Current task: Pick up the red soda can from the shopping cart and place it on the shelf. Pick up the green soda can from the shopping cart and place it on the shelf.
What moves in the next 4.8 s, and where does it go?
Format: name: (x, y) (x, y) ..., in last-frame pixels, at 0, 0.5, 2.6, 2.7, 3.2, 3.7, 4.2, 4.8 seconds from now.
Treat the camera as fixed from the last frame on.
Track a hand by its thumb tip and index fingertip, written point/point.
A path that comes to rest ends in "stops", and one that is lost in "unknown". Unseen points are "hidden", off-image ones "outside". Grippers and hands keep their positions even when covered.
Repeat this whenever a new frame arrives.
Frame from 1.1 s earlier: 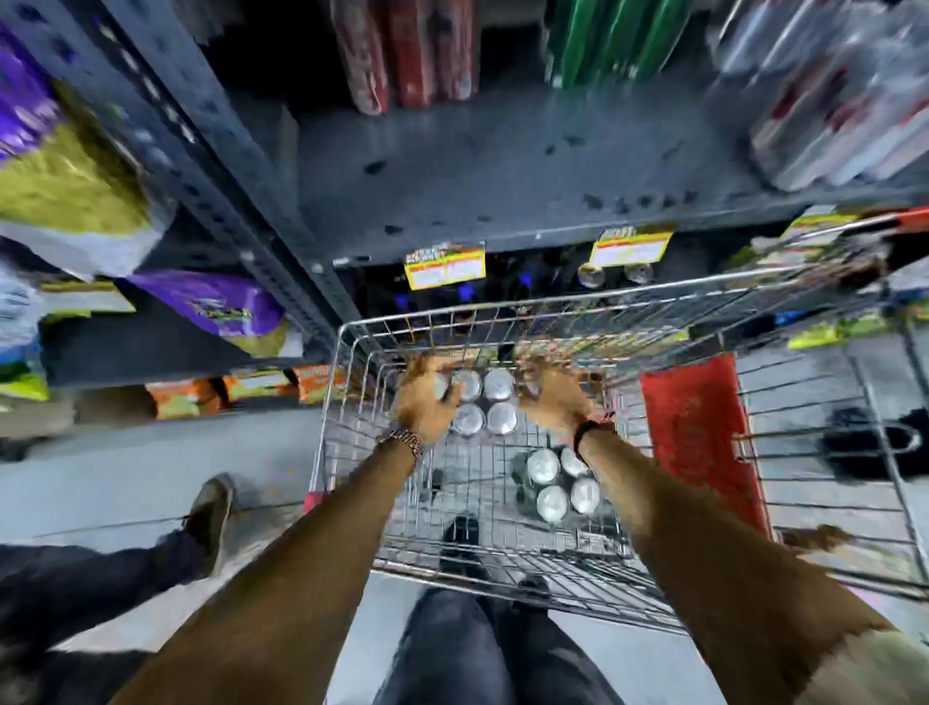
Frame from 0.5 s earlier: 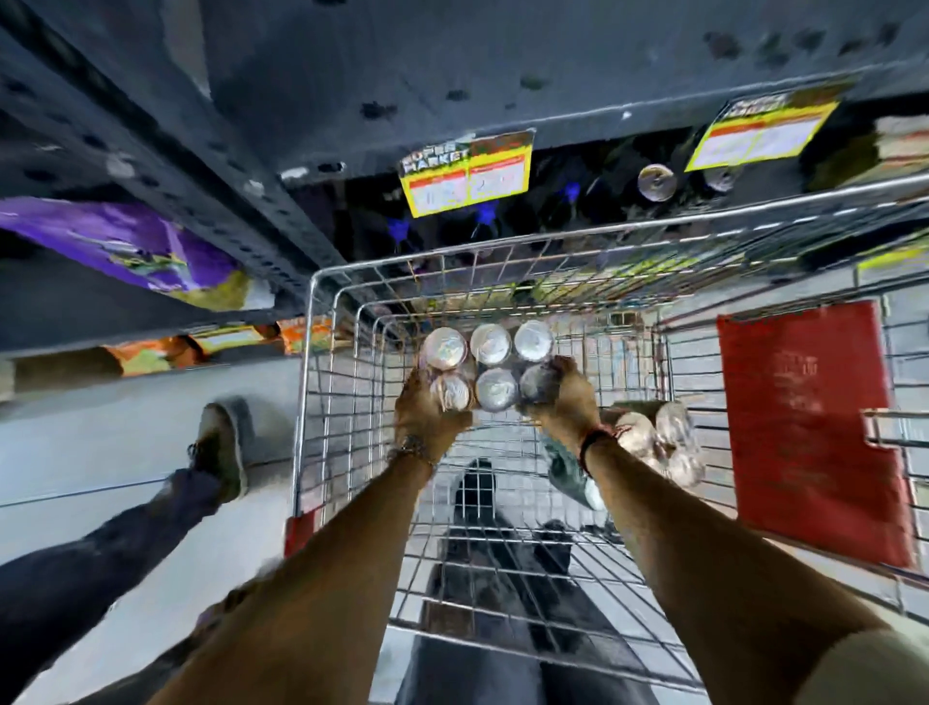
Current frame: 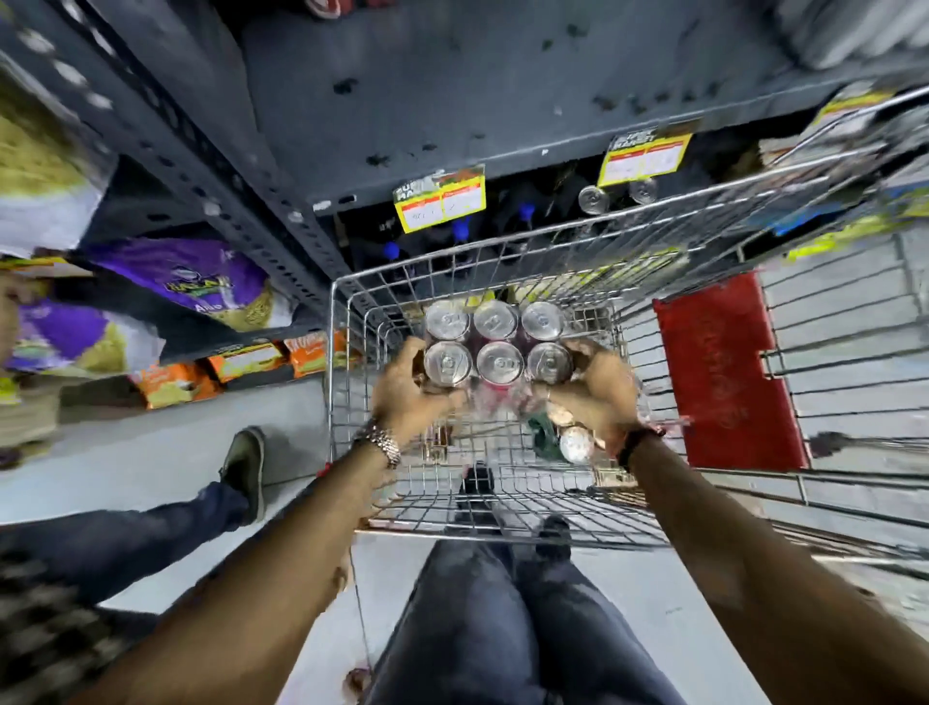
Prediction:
six-pack of red soda cans: (496, 352) (530, 117) (408, 52) stops
six-pack of green soda cans: (568, 429) (568, 429) (598, 403) (604, 394) (751, 224) outside outside outside
left hand: (473, 393)/(436, 347) (483, 144)/(439, 83) (608, 434)/(554, 411) (605, 425)/(555, 398) (718, 228)/(664, 238) outside outside outside
right hand: (552, 379)/(570, 360) (624, 123)/(661, 87) (627, 428)/(640, 405) (631, 421)/(645, 399) (801, 239)/(841, 244) outside outside outside

